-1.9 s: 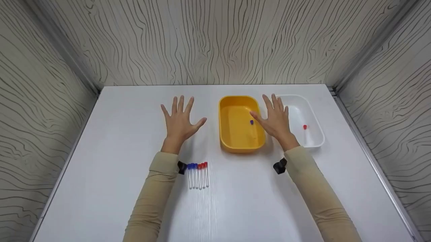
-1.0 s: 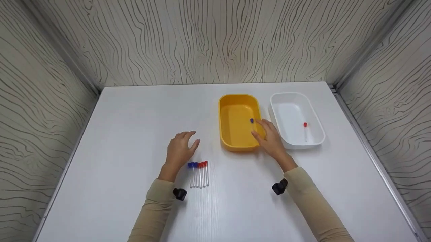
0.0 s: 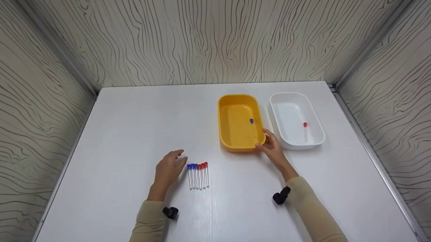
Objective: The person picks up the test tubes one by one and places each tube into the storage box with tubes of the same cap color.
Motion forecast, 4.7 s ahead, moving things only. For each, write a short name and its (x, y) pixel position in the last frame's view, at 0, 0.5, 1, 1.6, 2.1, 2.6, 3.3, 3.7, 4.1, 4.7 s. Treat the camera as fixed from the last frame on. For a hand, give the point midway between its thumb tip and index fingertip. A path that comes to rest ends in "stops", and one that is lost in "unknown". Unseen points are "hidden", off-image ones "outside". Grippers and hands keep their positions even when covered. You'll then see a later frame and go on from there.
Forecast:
blue-capped test tube: (190, 177) (190, 177) (190, 177) (190, 176) (189, 171) (201, 158) (216, 143) (220, 137) (222, 132) (225, 130)
left hand: (191, 161) (195, 172) (197, 181) (197, 182) (197, 177) (208, 163) (224, 149) (227, 143) (229, 138) (231, 135)

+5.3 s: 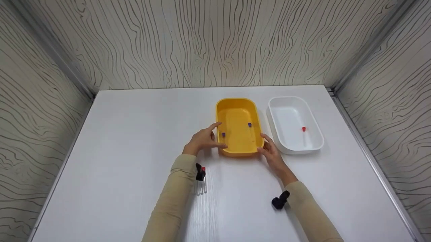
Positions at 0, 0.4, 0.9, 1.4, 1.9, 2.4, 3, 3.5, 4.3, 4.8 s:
blue-capped test tube: (224, 141) (250, 144) stops
blue-capped test tube: (191, 181) (191, 181) (191, 181) (191, 181) (191, 181) (191, 181) (191, 181) (191, 181) (189, 180) (190, 171)
left hand: (230, 140) (229, 142) (227, 144) (220, 151) (212, 161) (204, 171) (197, 184) (197, 186) (195, 185) (197, 177)

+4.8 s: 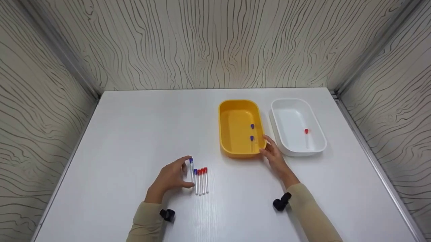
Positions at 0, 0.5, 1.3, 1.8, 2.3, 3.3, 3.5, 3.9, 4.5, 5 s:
blue-capped test tube: (193, 171) (199, 164) (210, 154) (218, 147) (222, 141) (223, 137) (223, 136) (246, 131) stops
left hand: (199, 177) (205, 170) (217, 160) (225, 153) (229, 148) (230, 143) (231, 142) (230, 142) (230, 144) (226, 149)

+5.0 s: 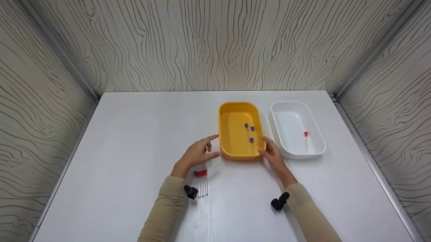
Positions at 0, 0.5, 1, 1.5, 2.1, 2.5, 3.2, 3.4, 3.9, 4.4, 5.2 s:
blue-capped test tube: (196, 184) (196, 184) (196, 184) (196, 184) (196, 184) (196, 183) (195, 179) (197, 175) (206, 162) (216, 152) (223, 140)
left hand: (225, 151) (217, 158) (209, 171) (203, 182) (202, 187) (202, 189) (201, 185) (203, 181) (213, 169) (222, 158) (229, 146)

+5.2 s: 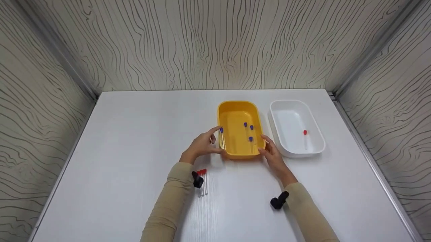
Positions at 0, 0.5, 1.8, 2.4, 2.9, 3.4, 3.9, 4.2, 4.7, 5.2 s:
blue-capped test tube: (223, 139) (223, 136) (243, 146) stops
left hand: (229, 145) (229, 141) (228, 147) (217, 158) (209, 167) (201, 171) (198, 174) (197, 176) (197, 179) (200, 184)
right hand: (265, 147) (265, 147) (265, 147) (265, 150) (276, 151) (305, 150) (329, 154) (328, 150) (321, 147) (314, 148)

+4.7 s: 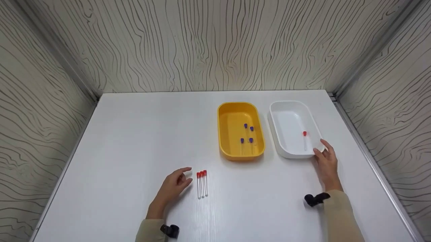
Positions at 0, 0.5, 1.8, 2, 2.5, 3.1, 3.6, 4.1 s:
red-capped test tube: (199, 186) (199, 186) (199, 186) (199, 184) (197, 180) (206, 164) (219, 157) (229, 152)
white plastic storage box: (296, 129) (290, 130) (285, 131) stops
left hand: (197, 180) (200, 186) (204, 190) (204, 190) (203, 185) (212, 170) (225, 162) (235, 158)
right hand: (322, 148) (314, 149) (308, 150) stops

